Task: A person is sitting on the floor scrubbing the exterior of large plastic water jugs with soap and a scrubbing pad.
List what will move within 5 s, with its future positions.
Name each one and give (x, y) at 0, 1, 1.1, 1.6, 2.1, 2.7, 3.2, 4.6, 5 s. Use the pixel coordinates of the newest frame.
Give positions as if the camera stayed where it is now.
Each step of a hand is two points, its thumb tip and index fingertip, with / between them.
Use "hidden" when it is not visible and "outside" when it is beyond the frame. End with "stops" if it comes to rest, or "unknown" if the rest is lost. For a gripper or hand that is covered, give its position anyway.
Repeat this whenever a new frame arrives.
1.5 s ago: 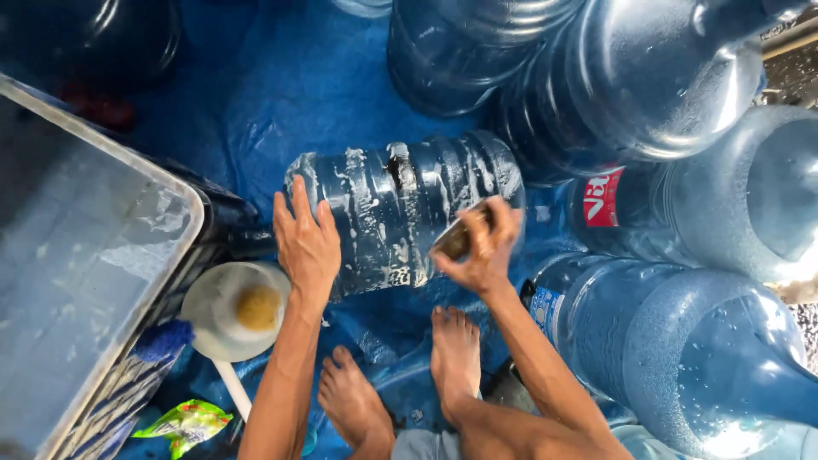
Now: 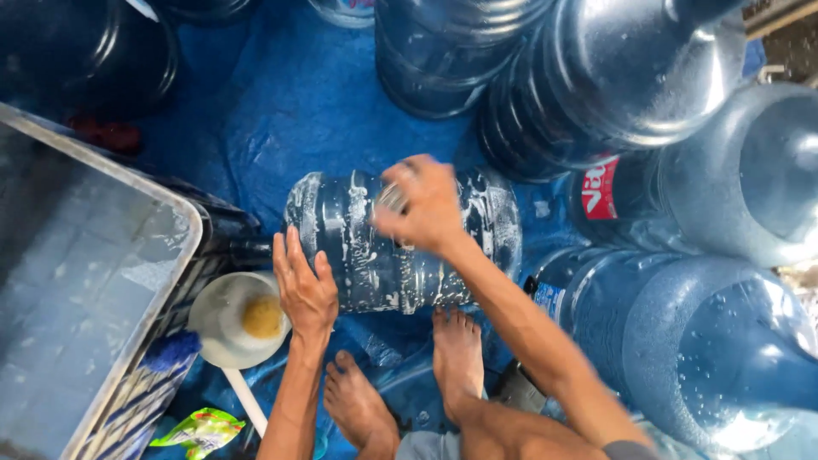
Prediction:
small hand scrub brush: (395, 201) (439, 193) hidden hidden hidden hidden hidden hidden (387, 274)
right hand: (373, 224)/(385, 179) (416, 187)/(412, 162) (412, 163)/(410, 149) (410, 284)/(420, 244) (398, 159)/(399, 145) (375, 165)/(383, 157) (385, 242)/(375, 196) (365, 188)/(361, 159) (374, 289)/(362, 258)

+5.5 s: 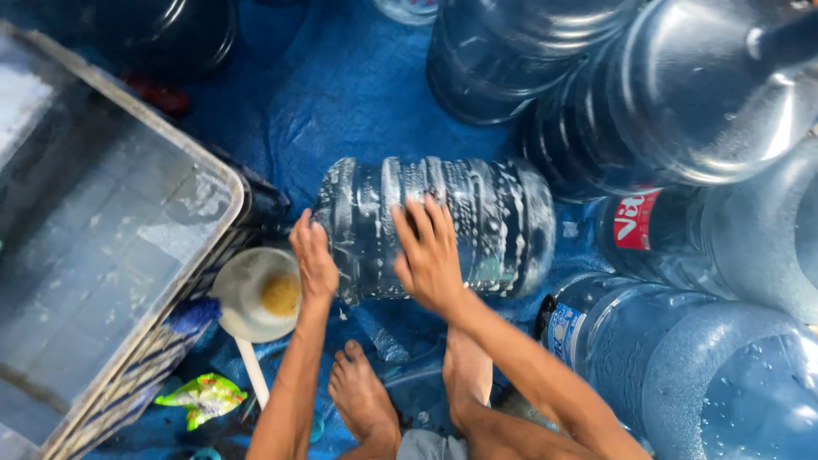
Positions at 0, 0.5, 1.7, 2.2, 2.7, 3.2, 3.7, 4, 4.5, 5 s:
soapy blue water jug: (429, 227) (431, 220) (444, 256) (412, 243) (404, 245) (366, 262) (362, 265) (362, 263) (360, 269) (363, 233)
small hand scrub brush: (419, 233) (419, 231) hidden (484, 265) (433, 149) (400, 190) (429, 224) (426, 203) (436, 235) (437, 219)
left hand: (320, 228)/(308, 209) (304, 201)/(296, 221) (303, 252)/(299, 254) (289, 270)/(271, 257) (321, 224)/(296, 192) (265, 212)/(228, 197) (250, 230)/(220, 203) (243, 229)/(220, 205) (243, 227)/(212, 205) (292, 290)/(263, 254)
right hand: (400, 245)/(389, 204) (403, 249)/(393, 212) (416, 282)/(410, 238) (468, 291)/(487, 238) (433, 161)/(413, 123) (403, 175)/(388, 152) (431, 221)/(421, 183) (426, 209)/(412, 181) (443, 242)/(431, 199) (440, 234)/(438, 185)

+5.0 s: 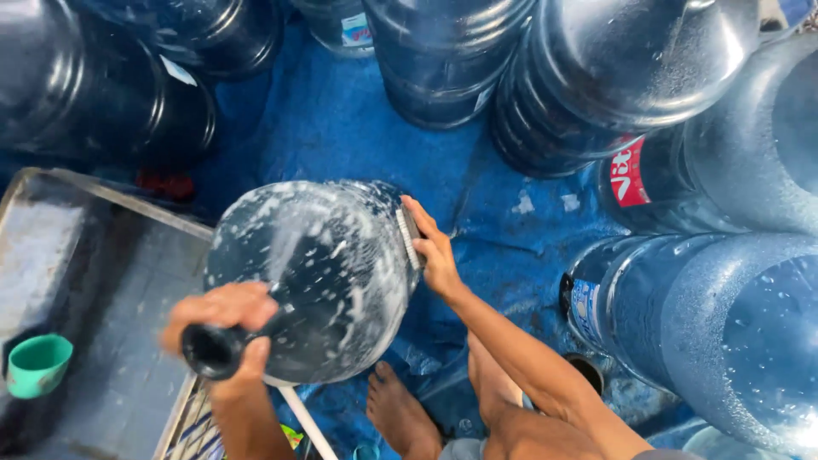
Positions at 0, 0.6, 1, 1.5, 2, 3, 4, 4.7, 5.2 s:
soapy blue water jug: (314, 277) (307, 287) (310, 289) (307, 289) (308, 288) (312, 288) (310, 271) (330, 291) (335, 285)
small hand scrub brush: (409, 236) (409, 242) (380, 268) (410, 239) (416, 237) (419, 218) (413, 228) (406, 226) (427, 223)
left hand: (257, 347)/(218, 323) (208, 404)/(202, 342) (211, 399)/(192, 360) (220, 371)/(188, 344) (211, 381)/(190, 352) (198, 382)/(186, 344) (273, 278)/(253, 262) (270, 327)/(249, 305) (295, 309)/(264, 279)
right hand: (416, 250)/(402, 204) (410, 257)/(395, 213) (376, 277)/(354, 229) (420, 254)/(410, 200) (428, 248)/(410, 201) (430, 223)/(407, 187) (416, 248)/(394, 191) (416, 241)/(388, 190) (440, 236)/(413, 189)

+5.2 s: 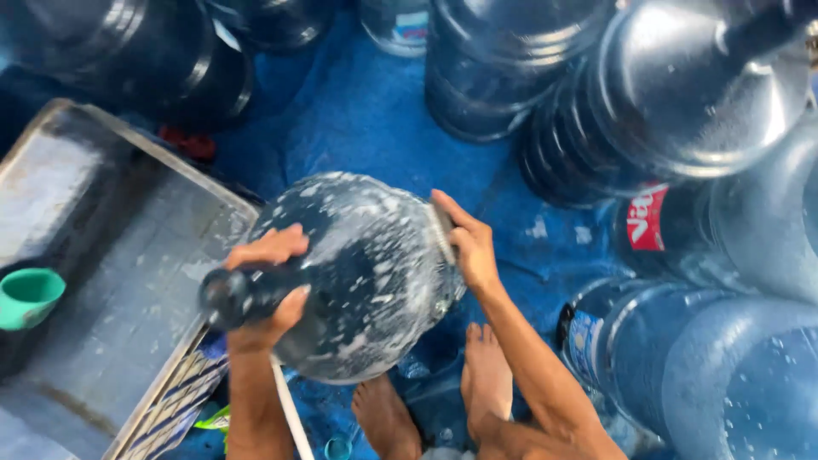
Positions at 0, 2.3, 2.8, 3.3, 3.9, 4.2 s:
soapy blue water jug: (354, 275) hidden (341, 193) (378, 206) (378, 199) (389, 201)
small hand scrub brush: (442, 233) hidden (342, 235) (367, 244) (394, 267) (364, 242)
left hand: (310, 292)/(287, 257) (339, 248)/(320, 256) (371, 231)/(338, 186) (398, 236)/(372, 184) (428, 270)/(401, 224) (400, 249)/(360, 207)

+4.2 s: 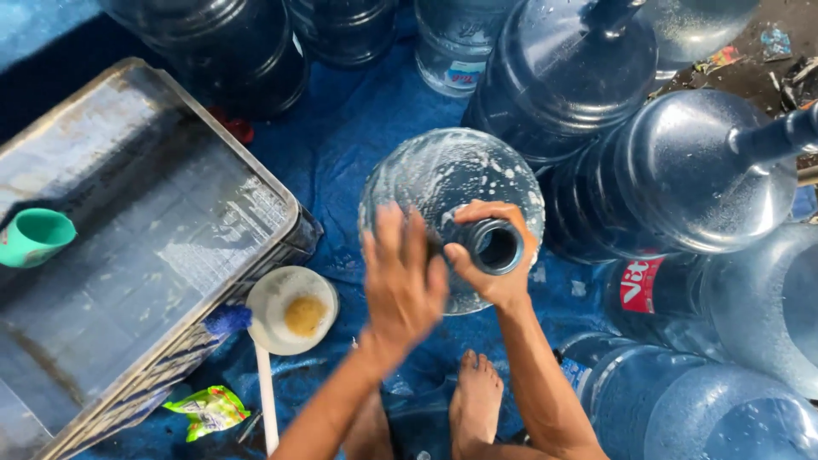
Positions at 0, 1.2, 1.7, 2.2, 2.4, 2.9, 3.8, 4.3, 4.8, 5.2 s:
soapy blue water jug: (452, 215) (450, 235) (429, 231) (431, 232) (428, 228) (436, 245) (448, 246) (458, 240) (458, 247) (459, 248)
small hand scrub brush: (415, 245) (385, 249) (412, 268) (411, 260) (410, 256) (389, 223) (385, 263) (423, 290) (401, 279) (407, 291)
left hand: (444, 260)/(423, 214) (409, 264)/(383, 217) (448, 291)/(451, 254) (445, 301)/(435, 259) (430, 273)/(410, 225) (403, 241)/(376, 185) (404, 268)/(370, 216) (443, 293)/(408, 240) (414, 272)/(379, 234) (418, 290)/(391, 250)
right hand: (443, 246)/(471, 222) (416, 285)/(427, 235) (442, 235)/(467, 219) (443, 234)/(472, 215) (436, 234)/(466, 213) (433, 270)/(461, 247) (500, 277)/(523, 253) (577, 251)/(592, 232) (592, 266)/(595, 236) (592, 242)/(613, 218)

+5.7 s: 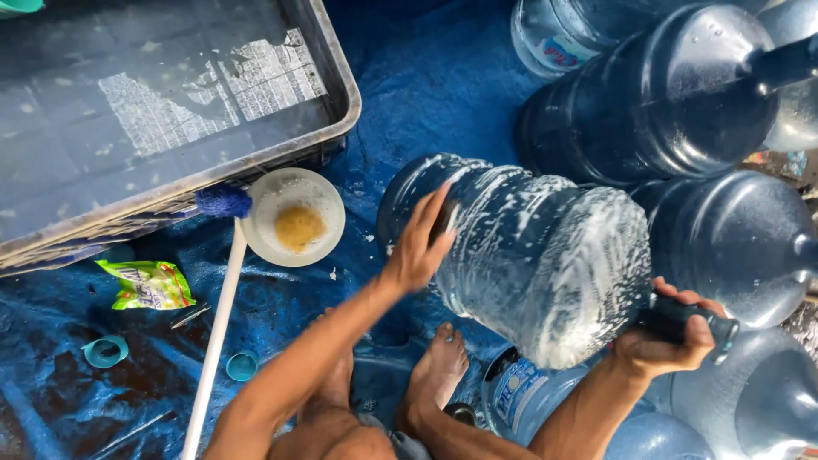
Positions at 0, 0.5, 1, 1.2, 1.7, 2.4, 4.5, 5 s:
small hand scrub brush: (444, 222) (427, 200) (426, 201) (398, 204) (433, 234) (396, 206) (396, 165) (468, 187)
left hand: (450, 235)/(447, 188) (430, 194)/(425, 162) (428, 209)/(421, 176) (416, 214)/(406, 182) (429, 236)/(411, 202) (398, 215)/(383, 179) (428, 168)/(425, 160) (479, 185)/(460, 168)
right hand: (698, 328)/(709, 305) (693, 337)/(705, 313) (694, 331)/(706, 306) (698, 327)/(709, 304) (701, 317)/(716, 300) (715, 325)/(710, 308) (709, 349)/(706, 330) (703, 341)/(707, 319)

